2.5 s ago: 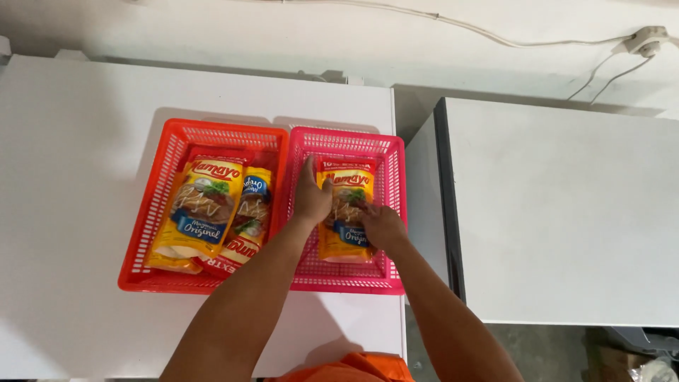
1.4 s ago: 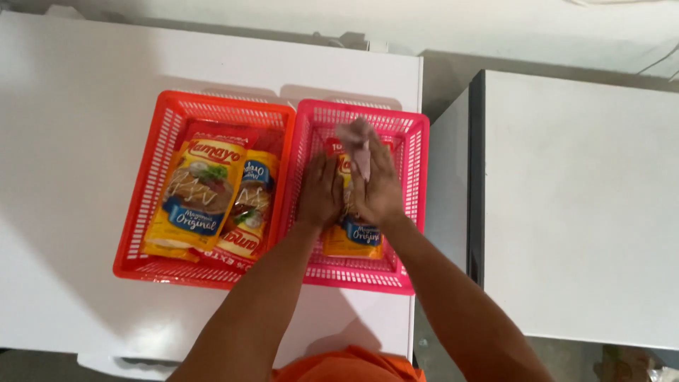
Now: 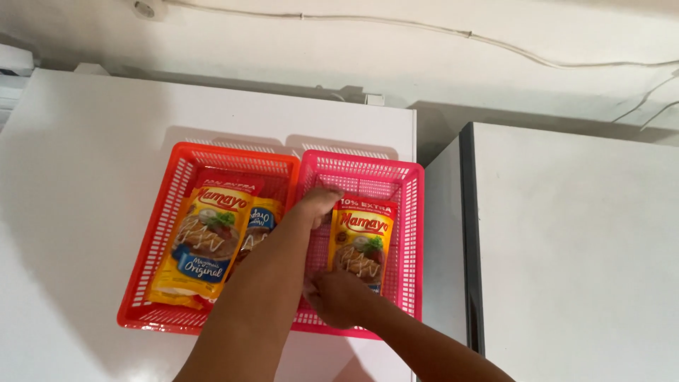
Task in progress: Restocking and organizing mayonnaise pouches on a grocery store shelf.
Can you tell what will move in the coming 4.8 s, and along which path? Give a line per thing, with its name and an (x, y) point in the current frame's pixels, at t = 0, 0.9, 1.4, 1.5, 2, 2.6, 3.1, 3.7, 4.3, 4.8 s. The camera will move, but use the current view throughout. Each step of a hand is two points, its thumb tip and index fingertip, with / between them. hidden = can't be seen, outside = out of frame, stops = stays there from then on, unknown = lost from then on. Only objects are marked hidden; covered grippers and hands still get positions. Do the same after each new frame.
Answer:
yellow Mamayo mayonnaise pouch: (360, 247) (349, 244) (345, 234) (346, 240) (344, 241) (346, 239) (339, 236) (346, 232) (342, 236) (346, 229)
small pale pink cloth: (311, 286) (354, 187) (370, 169) (364, 191) (362, 217) (372, 269) (351, 253) (344, 215) (327, 210) (348, 253)
left hand: (341, 193)/(333, 194) (337, 179)/(345, 188) (336, 175)/(348, 184) (335, 175)/(343, 182) (333, 179)/(342, 186) (334, 180)/(338, 179) (358, 183)/(359, 193) (359, 184)/(373, 202) (332, 187)/(358, 202) (326, 168)/(359, 177)
right hand: (315, 290)/(316, 280) (344, 211)/(333, 195) (355, 208)/(366, 182) (349, 235)/(358, 212) (354, 232)/(357, 211) (358, 222)/(373, 225) (347, 213)/(348, 215) (344, 192)/(351, 179) (327, 209)/(324, 200) (329, 269)/(350, 242)

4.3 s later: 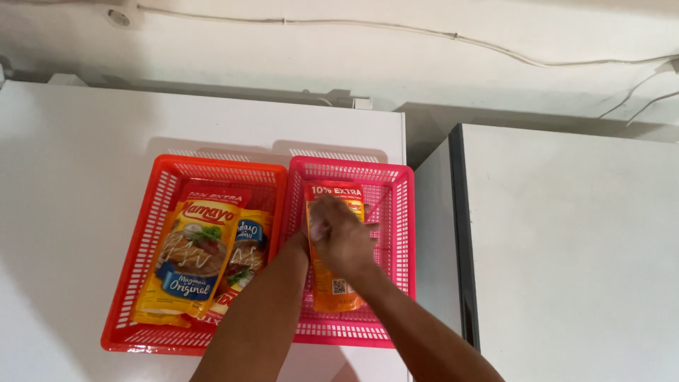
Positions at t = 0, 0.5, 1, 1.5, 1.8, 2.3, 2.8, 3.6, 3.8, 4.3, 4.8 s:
yellow Mamayo mayonnaise pouch: (336, 247) (340, 241) (334, 207) (337, 223) (333, 225) (348, 208) (361, 211) (368, 202) (375, 207) (397, 191) (567, 82)
small pale pink cloth: (319, 224) (343, 267) (358, 220) (365, 289) (356, 299) (373, 261) (367, 255) (371, 244) (374, 248) (395, 244) (491, 179)
left hand: (323, 198)/(351, 211) (317, 179)/(351, 186) (305, 180)/(342, 180) (301, 179)/(342, 180) (291, 178)/(331, 176) (315, 165)/(334, 161) (353, 171)/(358, 177) (364, 223)/(363, 202) (367, 215)/(365, 199) (398, 189)/(392, 178) outside
right hand: (319, 224)/(316, 214) (323, 285)/(344, 255) (348, 242)/(354, 211) (368, 262)/(363, 271) (359, 274)/(361, 284) (360, 261)/(368, 232) (369, 242)/(365, 250) (373, 230)/(371, 219) (378, 234)/(375, 222) (403, 229)/(402, 204) (522, 153)/(515, 112)

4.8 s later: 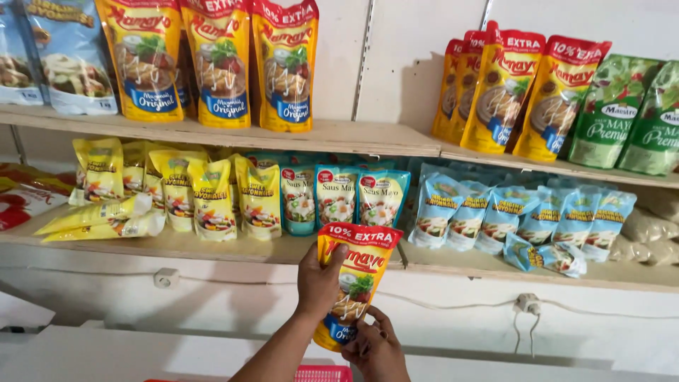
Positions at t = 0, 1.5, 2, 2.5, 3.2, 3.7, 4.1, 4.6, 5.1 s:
yellow Mamayo mayonnaise pouch: (351, 284) (413, 70) (419, 69) (410, 73) (399, 71) (396, 74) (401, 71) stops
small pale pink cloth: (358, 345) (437, 109) (440, 116) (426, 115) hidden hidden hidden hidden hidden
left hand: (344, 247)/(344, 244) (397, 18)/(400, 29) (405, 136)/(395, 91) (402, 129)/(405, 107) (389, 123)/(379, 106) (385, 123)/(380, 100) (382, 122)/(374, 101) (374, 117)/(376, 106) (394, 123)/(410, 106)
right hand: (363, 324)/(363, 309) (412, 122)/(433, 97) (422, 136)/(437, 101) (414, 134)/(424, 107) (407, 124)/(408, 118) (406, 120)/(404, 124) (412, 121)/(413, 115) (408, 126)/(408, 109) (420, 128)/(417, 129)

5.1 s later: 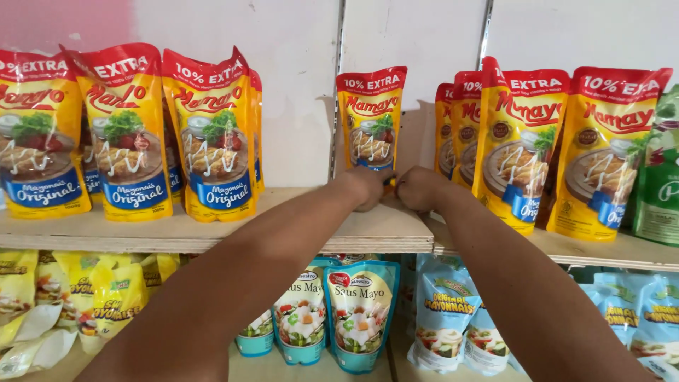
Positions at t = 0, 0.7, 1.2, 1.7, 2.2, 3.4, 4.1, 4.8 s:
left hand: (371, 192)/(391, 169) (363, 195)/(393, 182) (362, 210)/(370, 209) (342, 234)/(336, 235) outside outside outside outside
right hand: (407, 196)/(404, 196) (403, 194)/(398, 193) (398, 201)/(394, 197) (382, 235)/(377, 223) outside outside outside outside

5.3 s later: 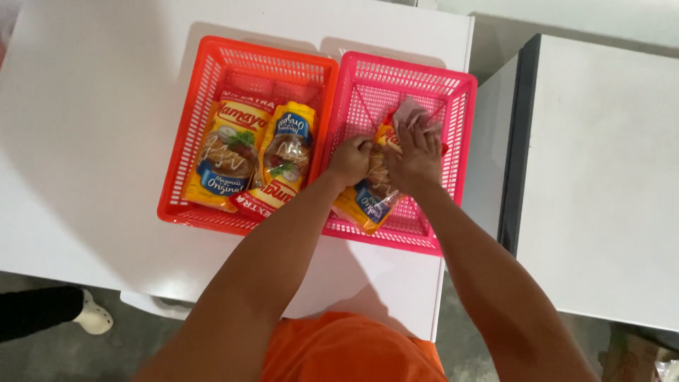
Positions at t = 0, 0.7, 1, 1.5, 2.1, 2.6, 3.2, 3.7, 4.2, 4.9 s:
yellow Mamayo mayonnaise pouch: (386, 170) (389, 168) (374, 143) (383, 159) (381, 166) (378, 164) (374, 165) (380, 160) (392, 162) (387, 166)
small pale pink cloth: (414, 119) (369, 182) (394, 134) (391, 193) (387, 196) (409, 120) (417, 130) (382, 187) (414, 188) hidden
left hand: (370, 143)/(373, 139) (368, 142)/(361, 148) (350, 123)/(360, 129) (364, 133)/(357, 126) (380, 144)/(387, 141) (372, 128)/(393, 145) (367, 136)/(383, 147) (367, 132)/(385, 146) (386, 117)/(413, 141) (377, 137)/(399, 147)
right hand: (390, 151)/(405, 123) (375, 192)/(368, 164) (388, 170)/(387, 144) (370, 216)/(372, 202) (396, 160)/(386, 174) (399, 132)/(409, 108) (400, 156)/(391, 132) (365, 221)/(377, 180) (427, 160)/(414, 169) (425, 147)/(400, 162)

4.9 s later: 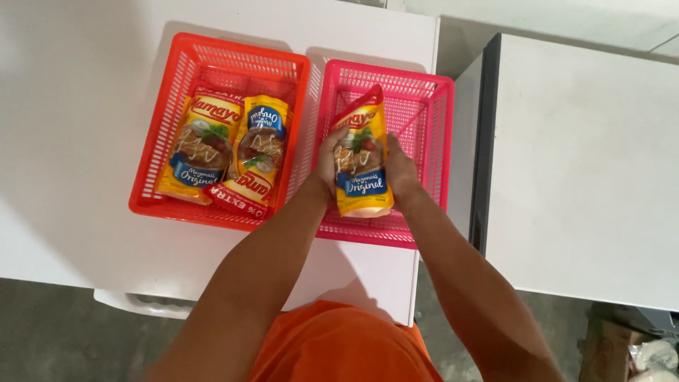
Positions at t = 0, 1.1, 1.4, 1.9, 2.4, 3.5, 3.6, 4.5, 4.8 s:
yellow Mamayo mayonnaise pouch: (360, 155) (384, 140) (378, 127) (387, 121) (385, 118) (371, 83) (385, 67) outside hidden
small pale pink cloth: hidden (423, 170) (438, 131) (467, 109) (439, 133) (406, 138) (411, 129) (586, 66) outside
left hand: (347, 126)/(370, 135) (394, 111)/(394, 109) (380, 98)/(382, 95) (371, 93)/(375, 90) (380, 146)/(365, 97) (392, 142)/(390, 97) (396, 133)/(397, 88) (656, 13)/outside unknown
right hand: (394, 135)/(372, 151) (425, 120)/(420, 120) (418, 109)/(409, 105) (437, 91)/(435, 108) (412, 126)/(416, 113) (390, 140)/(402, 107) (390, 132)/(402, 99) outside unknown

